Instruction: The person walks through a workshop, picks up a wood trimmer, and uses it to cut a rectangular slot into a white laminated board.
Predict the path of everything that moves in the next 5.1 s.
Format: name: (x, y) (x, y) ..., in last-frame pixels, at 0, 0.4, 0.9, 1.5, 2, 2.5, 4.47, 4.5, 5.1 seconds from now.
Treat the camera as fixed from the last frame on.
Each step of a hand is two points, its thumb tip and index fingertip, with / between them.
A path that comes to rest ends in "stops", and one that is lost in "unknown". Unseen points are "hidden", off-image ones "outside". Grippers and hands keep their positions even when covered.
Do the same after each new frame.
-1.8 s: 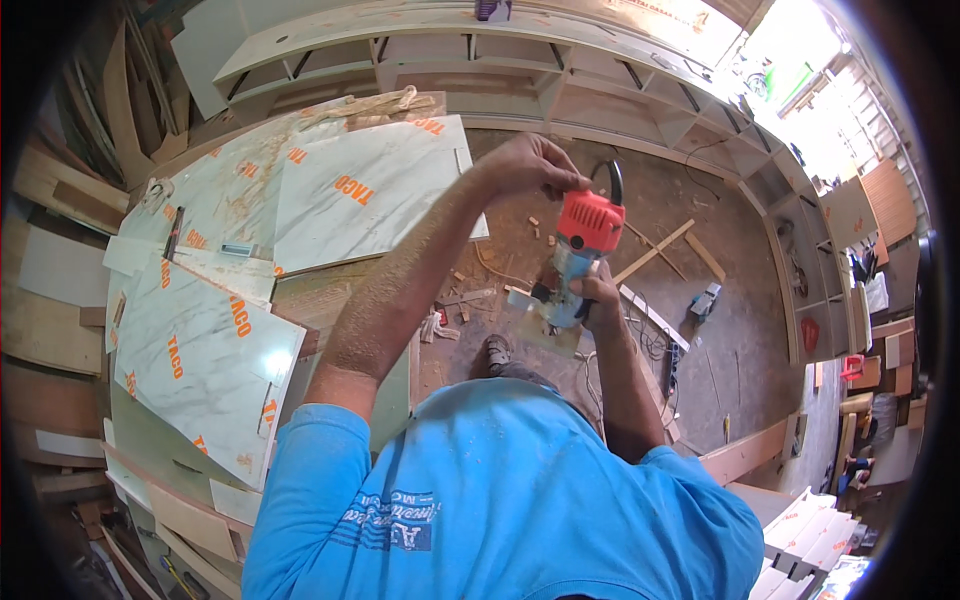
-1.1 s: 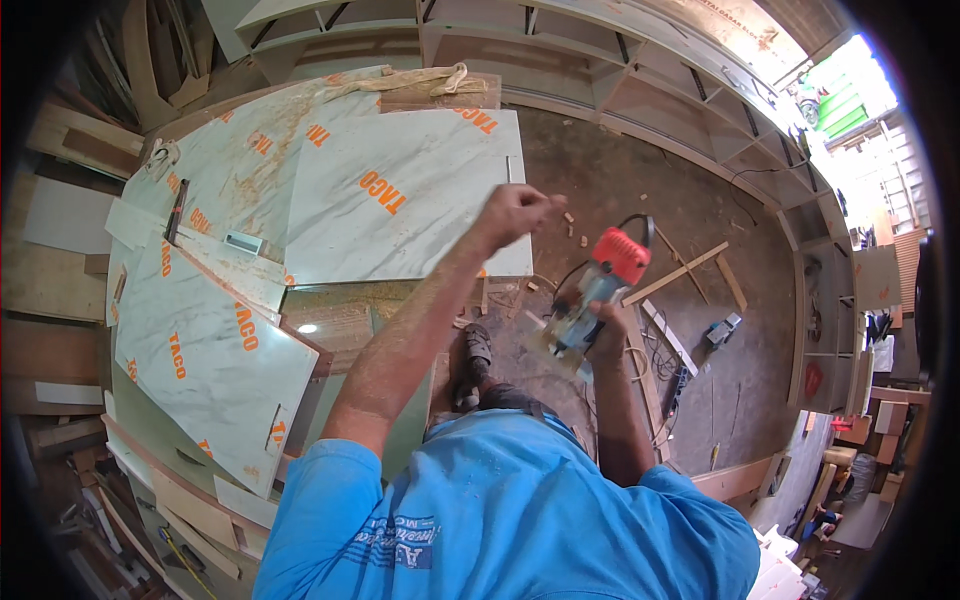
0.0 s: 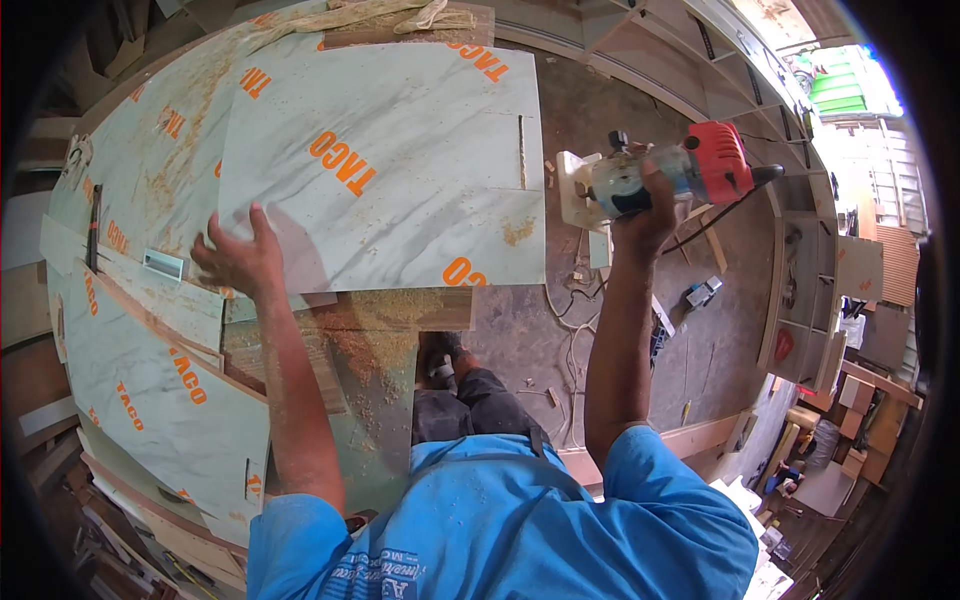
red and silver wood trimmer: (660, 177) (595, 143) (568, 145) (562, 150) (559, 149) (554, 147) (544, 65) (544, 65) (553, 95)
left hand: (257, 205)/(211, 216) (388, 70)/(355, 51) (405, 56)/(370, 34) stops
right hand: (648, 168)/(654, 154) (561, 148)/(578, 124) (536, 158)/(557, 117) (541, 158)/(556, 121) (533, 160)/(557, 117) (528, 157)/(553, 117) (520, 68)/(544, 50) (519, 68)/(544, 50) (527, 103)/(545, 80)

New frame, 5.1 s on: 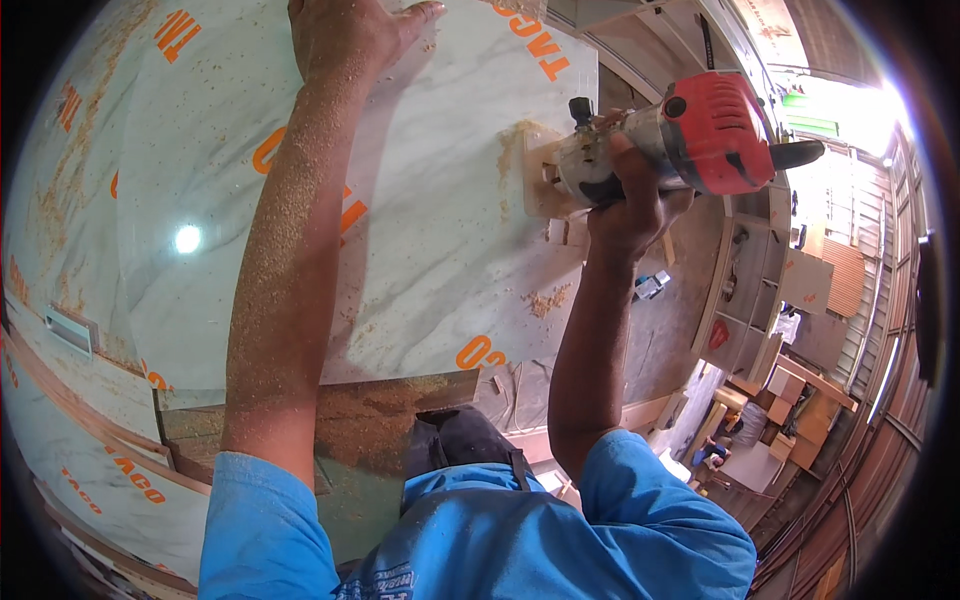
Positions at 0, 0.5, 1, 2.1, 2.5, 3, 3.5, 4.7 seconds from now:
red and silver wood trimmer: (655, 148) (648, 227) (649, 234) (649, 169) (652, 132) (650, 115) (652, 149) (644, 254)
right hand: (620, 148)/(645, 118) (610, 223)/(651, 182) (608, 237)/(651, 182) (622, 162)/(643, 130) (626, 121)/(660, 97) (619, 93)/(652, 84) (624, 132)/(641, 119) (614, 247)/(640, 207)

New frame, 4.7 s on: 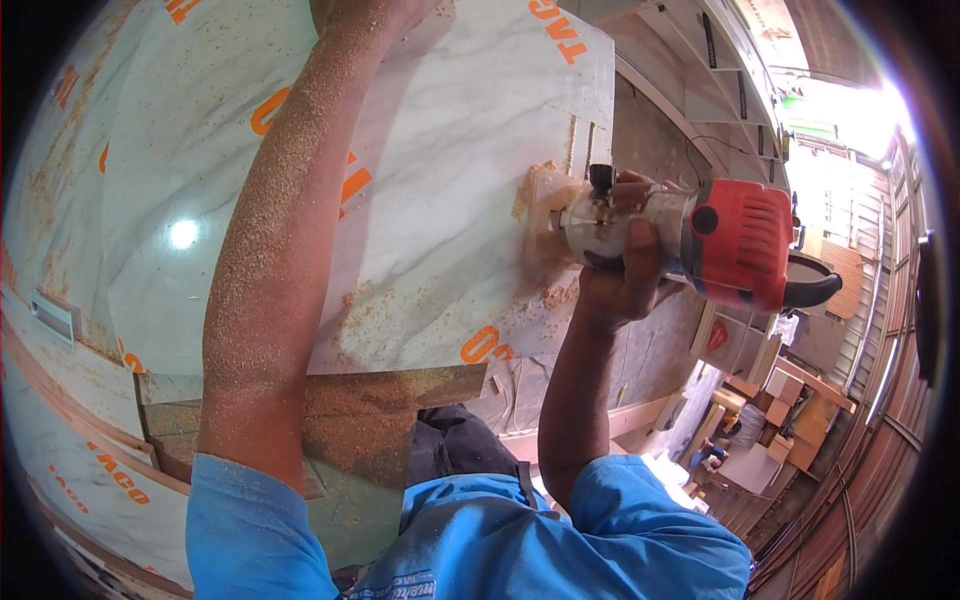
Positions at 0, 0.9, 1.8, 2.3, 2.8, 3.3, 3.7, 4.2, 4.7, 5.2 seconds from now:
red and silver wood trimmer: (667, 232) (671, 150) (668, 153) (668, 218) (664, 235) (663, 223) (674, 148) (673, 110) (673, 104) (673, 101)
right hand: (637, 224)/(661, 184) (647, 130)/(663, 109) (643, 130)/(660, 115) (631, 201)/(661, 170) (631, 229)/(666, 183) (639, 220)/(672, 173) (648, 135)/(665, 117) (650, 90)/(648, 82) (639, 88)/(644, 76) (655, 87)/(651, 73)

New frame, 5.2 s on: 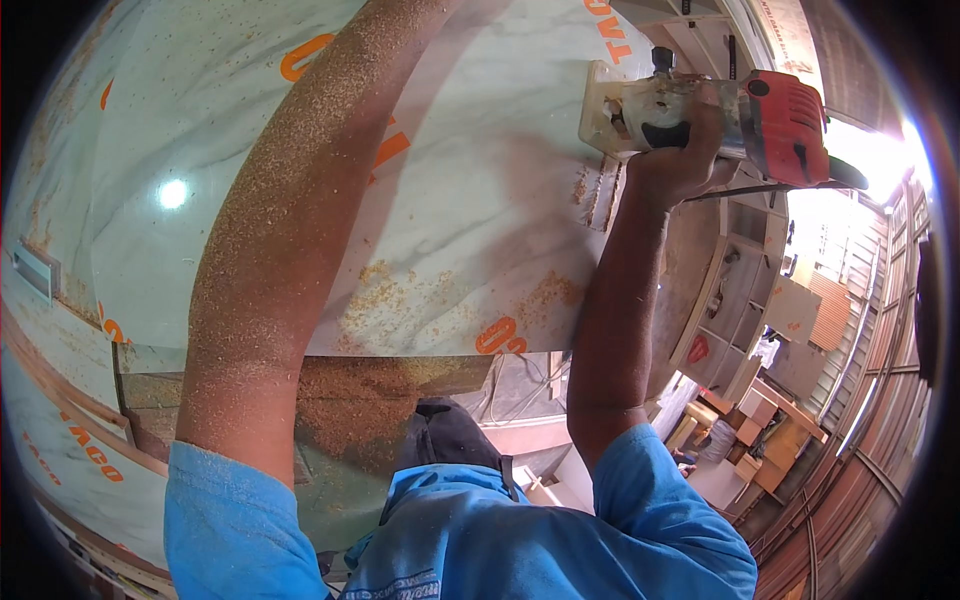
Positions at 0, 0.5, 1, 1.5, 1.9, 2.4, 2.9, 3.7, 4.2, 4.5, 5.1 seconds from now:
red and silver wood trimmer: (714, 118) (711, 148) (702, 221) (697, 246) (695, 248) (695, 253) (712, 133) (760, 148) (732, 129) (728, 129) (722, 125)
left hand: outside outside outside outside outside outside outside outside (597, 181)/(625, 63) (599, 163)/(619, 61) (597, 165)/(616, 62)
right hand: (699, 101)/(696, 87) (687, 127)/(687, 108) (680, 206)/(674, 164) (676, 237)/(687, 196) (673, 242)/(691, 197) (679, 247)/(698, 205) (695, 116)/(703, 103) (748, 132)/(747, 117) (716, 116)/(725, 104) (709, 112)/(727, 104) (708, 110)/(720, 101)

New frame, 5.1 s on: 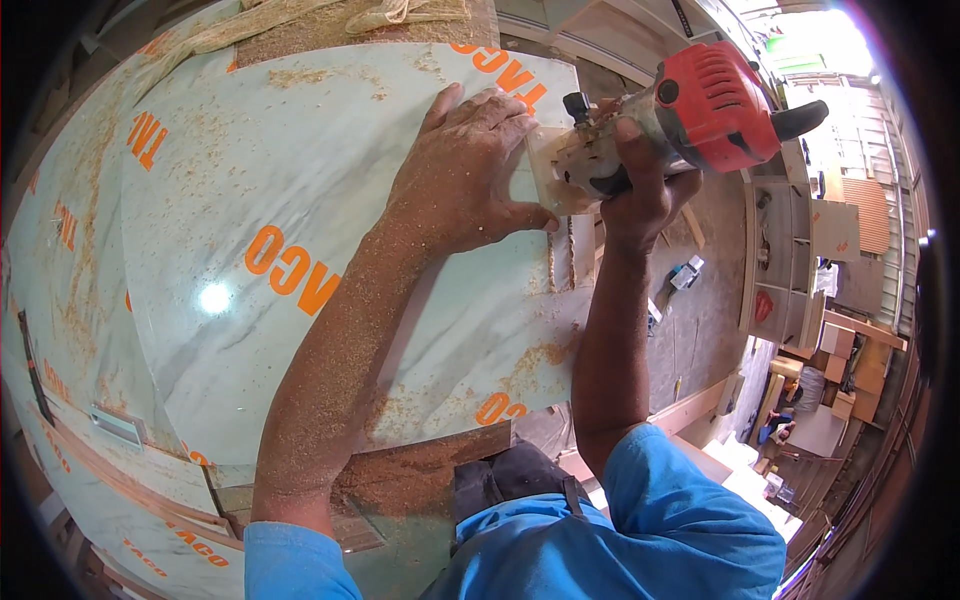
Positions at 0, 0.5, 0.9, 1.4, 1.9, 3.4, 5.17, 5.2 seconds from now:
red and silver wood trimmer: (648, 132) (643, 129) (635, 126) (630, 119) (627, 115) (622, 115) (645, 140) (645, 141)
left hand: (546, 226)/(526, 116) (542, 220)/(525, 115) (536, 221)/(525, 114) (534, 221)/(516, 114) (532, 218)/(517, 112) (525, 215)/(517, 115) (512, 170)/(487, 82) (501, 148)/(471, 68)
right hand: (625, 127)/(638, 105) (621, 128)/(632, 103) (607, 129)/(629, 104) (600, 118)/(622, 91) (597, 118)/(617, 90) (591, 112)/(615, 87) (612, 140)/(610, 124) (611, 140)/(609, 125)

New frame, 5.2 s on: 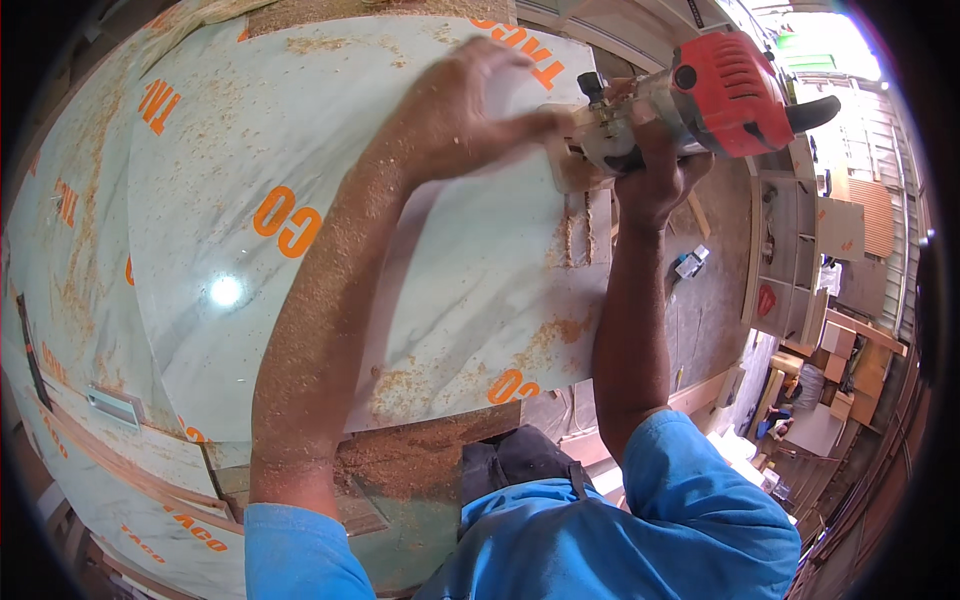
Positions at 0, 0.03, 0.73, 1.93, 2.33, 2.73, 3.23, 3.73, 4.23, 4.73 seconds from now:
red and silver wood trimmer: (665, 115) (665, 116) (665, 118) (672, 122) (669, 125) (677, 125) (680, 124) (683, 120) (683, 121) (677, 116)
left hand: (530, 140)/(506, 52) (520, 118)/(490, 38) (477, 59)/(427, 9) (476, 55)/(425, 8) (475, 58)/(424, 12) (477, 57)/(420, 6) (477, 57)/(421, 7) (469, 53)/(416, 8) (480, 55)/(425, 9) (482, 58)/(428, 12)
right hand: (632, 114)/(630, 98) (631, 114)/(629, 99) (629, 110)/(641, 100) (624, 118)/(645, 102) (640, 115)/(644, 103) (648, 121)/(649, 99) (652, 119)/(659, 106) (642, 121)/(656, 110) (639, 126)/(649, 106) (633, 122)/(639, 107)

